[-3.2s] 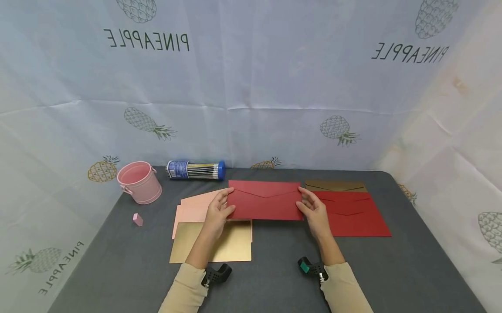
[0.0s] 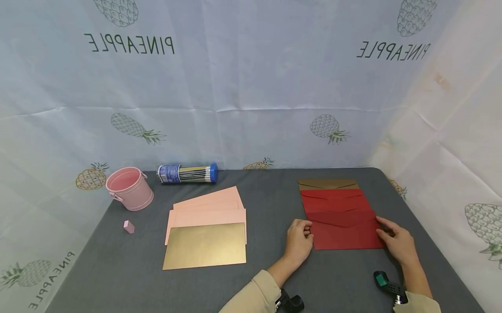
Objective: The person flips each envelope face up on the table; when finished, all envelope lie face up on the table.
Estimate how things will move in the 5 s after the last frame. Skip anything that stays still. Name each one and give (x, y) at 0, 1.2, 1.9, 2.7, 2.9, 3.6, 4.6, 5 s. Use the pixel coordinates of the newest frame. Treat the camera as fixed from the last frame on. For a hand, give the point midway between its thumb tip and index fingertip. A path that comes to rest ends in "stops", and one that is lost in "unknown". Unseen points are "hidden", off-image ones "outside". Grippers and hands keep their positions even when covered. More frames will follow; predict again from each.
gold envelope: (206, 245) (206, 245) (206, 245) (206, 246) (206, 245) (214, 238) (217, 231) (238, 196)
left hand: (315, 232) (304, 228) (238, 224) (172, 237) (171, 238) (173, 234) (178, 225) (221, 202)
right hand: (382, 227) (349, 213) (272, 231) (245, 237) (245, 237) (251, 228) (255, 223) (270, 199)

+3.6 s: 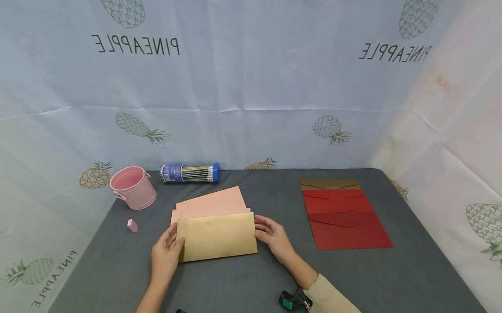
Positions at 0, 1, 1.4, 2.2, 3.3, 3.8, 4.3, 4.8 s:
gold envelope: (217, 237) (220, 230) (241, 195) (262, 192) (268, 206) (275, 200) (278, 190) (271, 189)
left hand: (176, 232) (181, 224) (225, 201) (243, 194) (233, 200) (243, 195) (249, 184) (244, 184)
right hand: (254, 227) (258, 222) (273, 198) (255, 207) (298, 195) (301, 193) (303, 183) (296, 182)

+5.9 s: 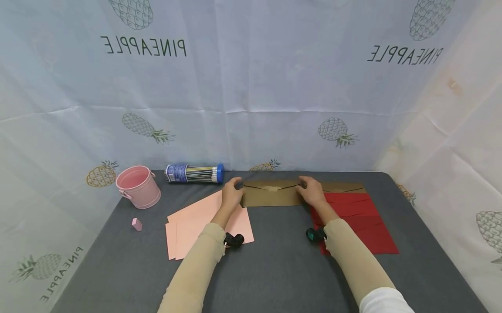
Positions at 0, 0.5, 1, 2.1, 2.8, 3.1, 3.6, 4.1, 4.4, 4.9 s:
pink envelope: (213, 231) (213, 231) (213, 231) (215, 231) (216, 229) (220, 222) (243, 188) (259, 181) (266, 187) (267, 190)
left hand: (241, 185) (204, 205) (175, 225) (176, 227) (178, 225) (182, 218) (225, 191) (269, 198) (248, 192) (231, 187)
right hand: (298, 183) (283, 201) (254, 219) (252, 222) (252, 221) (256, 212) (278, 188) (259, 200) (256, 203) (306, 182)

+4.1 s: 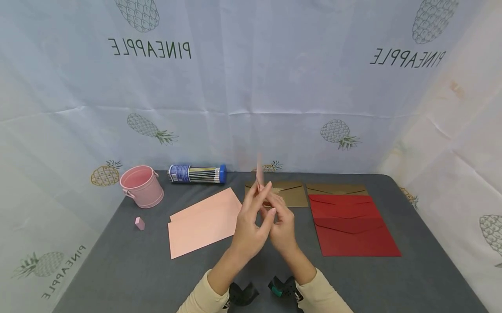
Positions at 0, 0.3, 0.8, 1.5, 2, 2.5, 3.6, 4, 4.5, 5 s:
pink envelope: (260, 180) (268, 186) (269, 190) (270, 202) (275, 212) (279, 204) stops
left hand: (270, 198) (250, 192) (233, 187) (236, 197) (244, 207) (248, 200) (243, 202) (234, 199) (202, 210) (171, 224)
right hand: (260, 200) (257, 203) (307, 183) (302, 196) (304, 206) (307, 200) (303, 199) (293, 197) (255, 212) (238, 220)

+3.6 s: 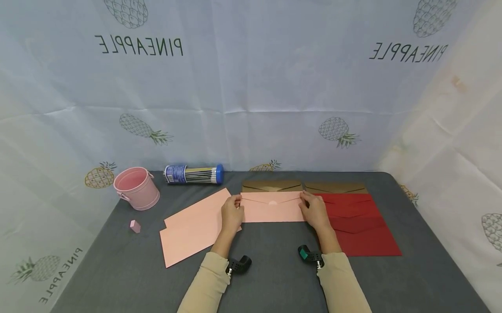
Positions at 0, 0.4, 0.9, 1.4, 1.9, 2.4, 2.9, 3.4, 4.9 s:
pink envelope: (199, 235) (199, 235) (199, 235) (199, 236) (200, 237) (196, 234) (202, 231) (203, 227) (254, 197)
left hand: (241, 202) (231, 200) (198, 212) (166, 227) (155, 237) (153, 235) (160, 233) (163, 228) (237, 193)
right hand: (301, 199) (291, 197) (252, 213) (236, 222) (233, 222) (235, 220) (238, 219) (240, 215) (250, 205)

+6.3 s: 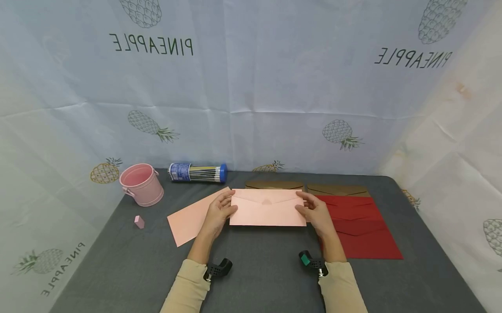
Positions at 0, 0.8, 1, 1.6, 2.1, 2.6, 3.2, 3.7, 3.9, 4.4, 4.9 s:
pink envelope: (267, 208) (278, 222) stops
left hand: (236, 201) (243, 214) (242, 215) (243, 215) (244, 217) (236, 210) (188, 209) (162, 217) (163, 217) (159, 212) (163, 208)
right hand: (297, 201) (306, 214) (306, 214) (305, 214) (304, 216) (302, 210) (265, 211) (239, 202) (236, 200) (231, 199) (237, 199)

